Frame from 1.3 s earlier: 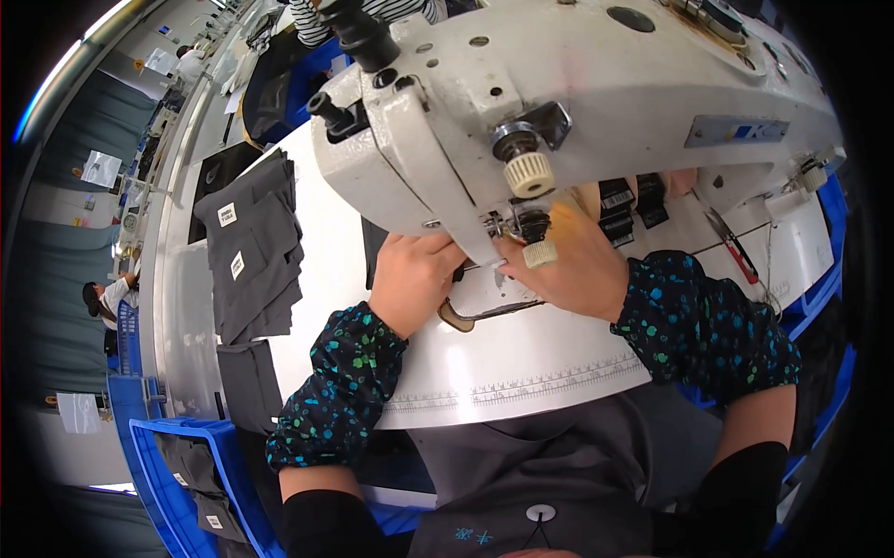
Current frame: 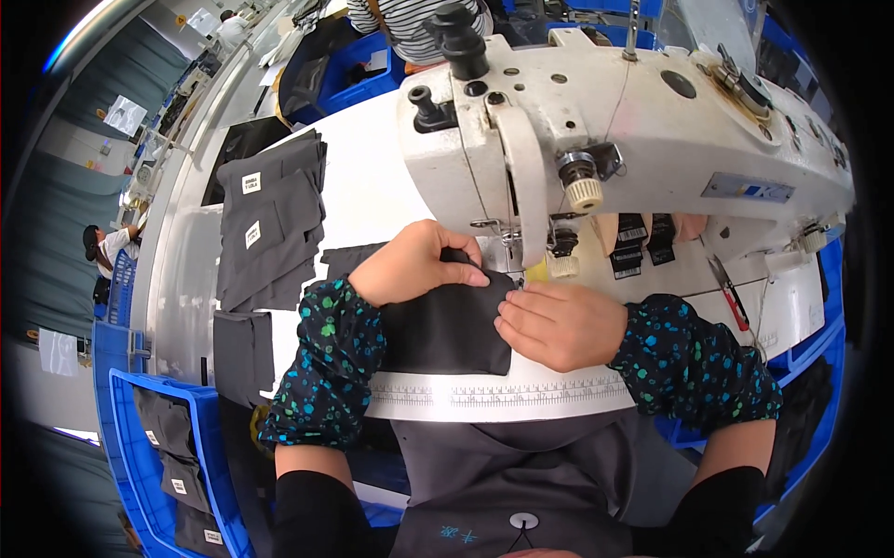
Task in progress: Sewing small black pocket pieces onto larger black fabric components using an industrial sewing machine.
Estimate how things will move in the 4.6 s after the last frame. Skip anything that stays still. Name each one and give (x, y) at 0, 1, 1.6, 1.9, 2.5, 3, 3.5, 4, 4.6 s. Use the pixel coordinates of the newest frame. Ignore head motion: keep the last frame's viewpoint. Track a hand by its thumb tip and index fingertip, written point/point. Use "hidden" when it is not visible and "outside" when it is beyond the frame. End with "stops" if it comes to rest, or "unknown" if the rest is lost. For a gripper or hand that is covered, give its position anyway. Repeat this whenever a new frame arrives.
black fabric piece with label: (426, 318) (425, 315) (431, 305) (433, 307) (415, 294) (407, 259) (407, 253) (405, 252) (394, 228)
left hand: (484, 279)/(474, 267) (495, 259)/(486, 255) (500, 240)/(497, 220) (483, 244)/(470, 217) (489, 340)/(496, 330) (496, 291)/(498, 279) (474, 324)/(508, 284) (475, 324)/(506, 288) (480, 257)/(497, 248)
right hand: (525, 338)/(507, 321) (535, 325)/(523, 312) (544, 305)/(527, 292) (536, 333)/(523, 319) (534, 344)/(528, 333) (537, 288)/(526, 276) (544, 293)/(525, 282) (548, 302)/(526, 289) (563, 266)/(535, 254)

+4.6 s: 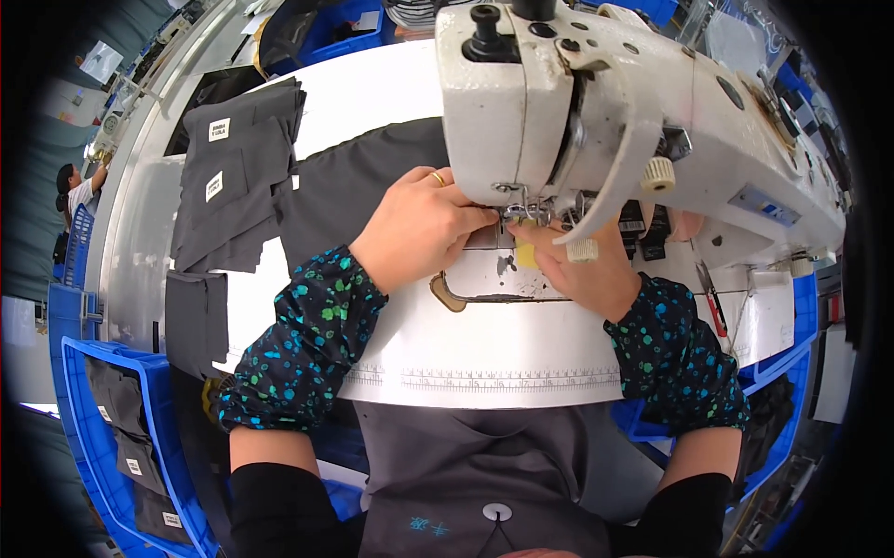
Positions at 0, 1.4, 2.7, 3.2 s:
black fabric piece with label: (374, 188) (435, 359) (442, 403) (431, 406)
left hand: (466, 229)/(486, 222) (376, 334)/(378, 316) (431, 337)/(431, 335) (419, 333)/(424, 337)
right hand: (548, 248)/(522, 233) (525, 384)/(498, 343) (508, 369)/(517, 369) (493, 388)/(489, 376)

